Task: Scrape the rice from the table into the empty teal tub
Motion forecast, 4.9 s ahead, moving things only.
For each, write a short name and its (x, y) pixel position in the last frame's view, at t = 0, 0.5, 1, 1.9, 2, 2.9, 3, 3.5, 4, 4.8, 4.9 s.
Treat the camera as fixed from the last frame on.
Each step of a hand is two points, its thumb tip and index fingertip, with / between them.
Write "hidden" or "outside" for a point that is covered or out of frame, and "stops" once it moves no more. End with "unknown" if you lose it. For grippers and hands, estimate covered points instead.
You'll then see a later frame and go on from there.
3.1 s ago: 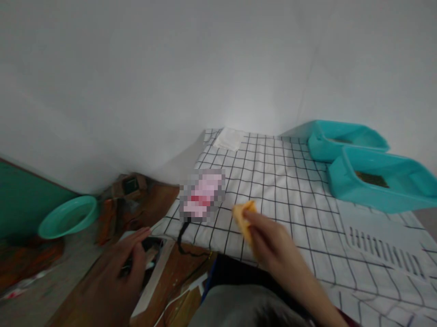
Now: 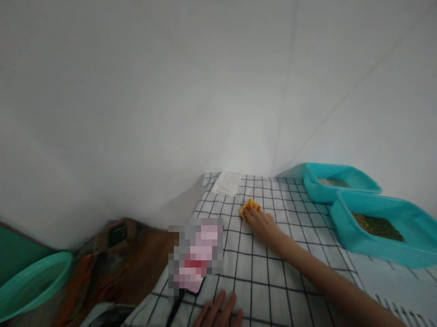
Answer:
orange cloth: (250, 209) (268, 249) (227, 297) (298, 252) (300, 252) (327, 247) (307, 237) (270, 220) (298, 206) (278, 194) (285, 188)
smartphone with pink screen: (199, 256) (199, 256) (199, 256) (189, 263) (181, 262) (201, 266) (205, 267) (205, 254) stops
white folded tissue: (227, 183) (227, 183) (227, 183) (227, 183) (227, 183) (227, 183) (227, 183) (227, 183) (229, 182) (203, 168) (202, 170)
right hand: (252, 223)/(247, 214) (280, 271)/(260, 257) (242, 325)/(224, 310) (296, 267)/(287, 255) (297, 265)/(290, 252) (328, 257)/(320, 248) (305, 247)/(299, 236) (269, 229)/(268, 223) (288, 215)/(292, 210) (267, 202)/(270, 198) (274, 197)/(278, 193)

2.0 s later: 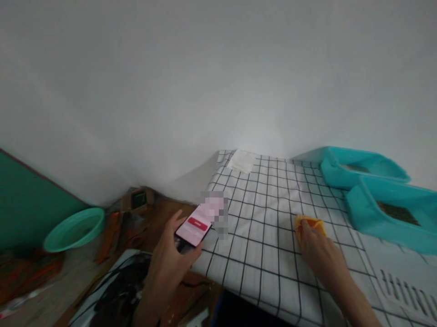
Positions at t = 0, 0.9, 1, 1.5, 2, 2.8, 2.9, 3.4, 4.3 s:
orange cloth: (309, 227) (336, 225) (316, 216) (282, 197) (311, 188) (290, 175) (299, 171) (233, 157) (290, 180)
smartphone with pink screen: (200, 221) (218, 226) (221, 228) (220, 218) stops
white folded tissue: (242, 161) (242, 161) (242, 161) (242, 161) (242, 160) (218, 143) (217, 145) (220, 147) (239, 158)
left hand: (198, 240)/(180, 211) (217, 247)/(200, 220) (221, 248)/(204, 223) (217, 214)/(196, 182) (237, 162)/(236, 156) (216, 152)/(212, 150) (216, 152)/(211, 149) (219, 152)/(213, 146) (238, 169)/(238, 159)
right hand: (304, 237)/(298, 226) (335, 234)/(328, 226) (314, 224)/(308, 214) (280, 205)/(279, 200) (298, 195)/(303, 191) (279, 182)/(282, 178) (286, 178)/(290, 175) (228, 164)/(231, 160) (286, 189)/(286, 181)

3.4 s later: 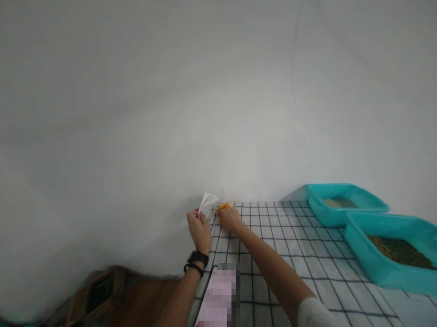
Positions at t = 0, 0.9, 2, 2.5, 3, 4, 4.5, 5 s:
orange cloth: (223, 209) (286, 226) hidden (382, 322) (351, 284) outside outside (286, 237)
white folded tissue: (208, 203) (229, 210) stops
left hand: (206, 209)/(200, 204) (230, 223)/(228, 211) (228, 224)/(226, 210) (228, 223)/(223, 209) (230, 222)/(225, 206) outside outside outside
right hand: (219, 220)/(221, 213) (285, 238)/(283, 228) unknown

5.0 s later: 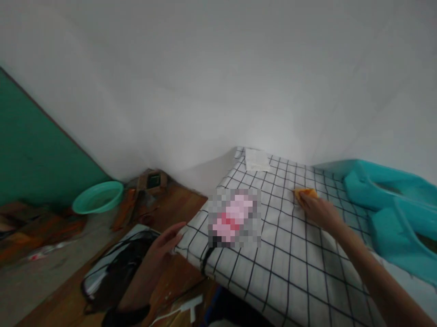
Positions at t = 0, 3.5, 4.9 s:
orange cloth: (305, 195) (426, 324) (396, 318)
left hand: (184, 234)/(187, 225) (271, 288)/(294, 284) (283, 277)/(295, 270)
right hand: (304, 203)/(299, 197) outside/(396, 302) outside/(373, 298)

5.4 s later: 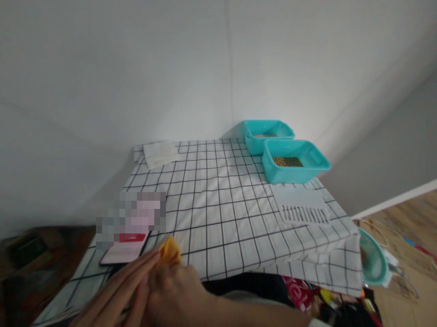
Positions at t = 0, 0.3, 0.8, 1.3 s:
orange cloth: (169, 252) (147, 282) (335, 235) (339, 225)
right hand: (149, 306)/(147, 286) (156, 316)/(137, 301) (341, 235)/(335, 221) (348, 227)/(339, 215)

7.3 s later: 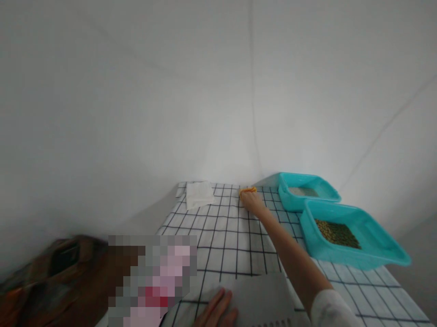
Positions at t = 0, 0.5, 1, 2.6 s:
orange cloth: (248, 192) (242, 224) (281, 222) (219, 252)
smartphone with pink screen: (161, 286) (161, 286) (161, 286) outside
white slotted plastic scraper: hidden outside (346, 324) hidden
right hand: (240, 204)/(242, 198) (235, 221)/(236, 219) (275, 221)/(276, 219) (225, 257)/(216, 253)

